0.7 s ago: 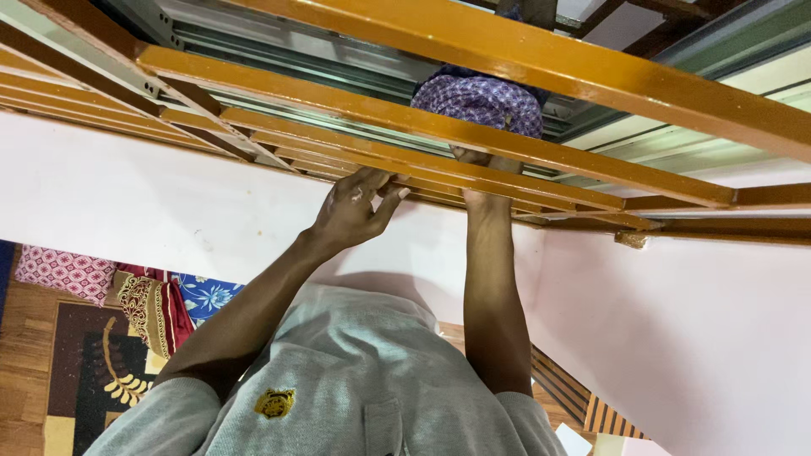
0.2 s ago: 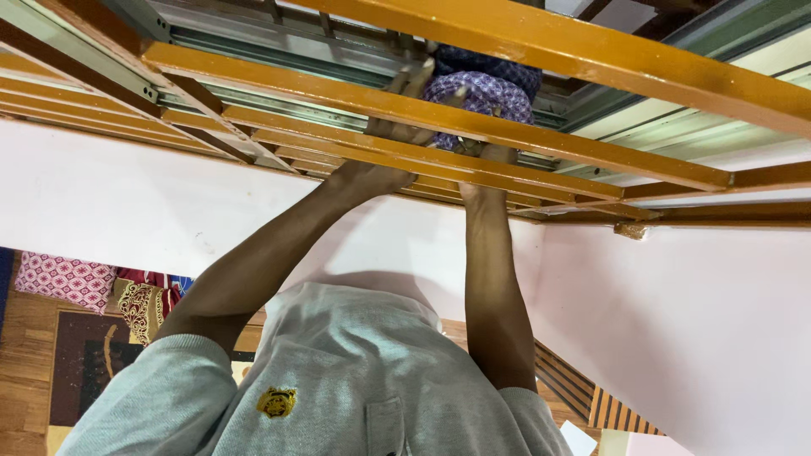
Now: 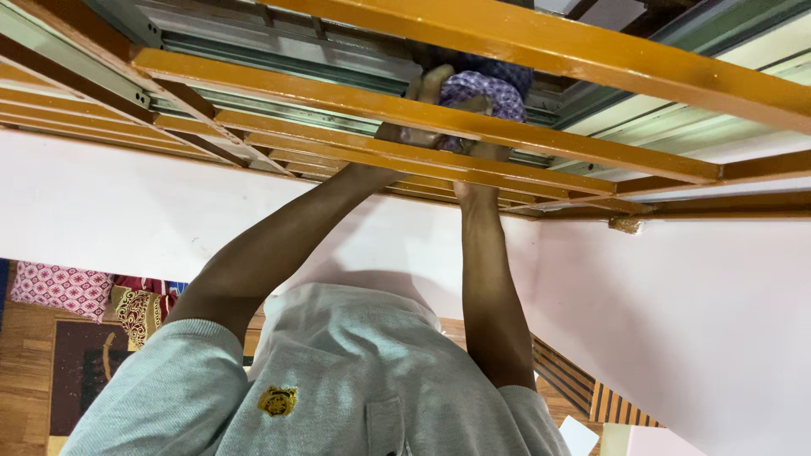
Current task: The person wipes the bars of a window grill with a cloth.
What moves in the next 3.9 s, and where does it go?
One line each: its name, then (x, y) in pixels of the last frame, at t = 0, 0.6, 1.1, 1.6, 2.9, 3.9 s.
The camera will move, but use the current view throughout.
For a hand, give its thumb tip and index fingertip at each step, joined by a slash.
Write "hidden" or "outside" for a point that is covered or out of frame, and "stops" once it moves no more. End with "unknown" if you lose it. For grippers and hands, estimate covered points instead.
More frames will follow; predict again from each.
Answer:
purple checkered cloth: (476, 101) (440, 83) (331, 76) (363, 73) (462, 100) (494, 110)
left hand: (468, 121)/(475, 86) (384, 115)/(392, 114) (341, 135)/(344, 139) (335, 83)/(313, 75) (456, 124)/(441, 74) (459, 150)/(449, 150)
right hand: (493, 122)/(485, 116) (437, 93)/(445, 117) (351, 108)/(361, 115) (417, 100)/(412, 94) (472, 134)/(491, 118) (485, 141)/(497, 138)

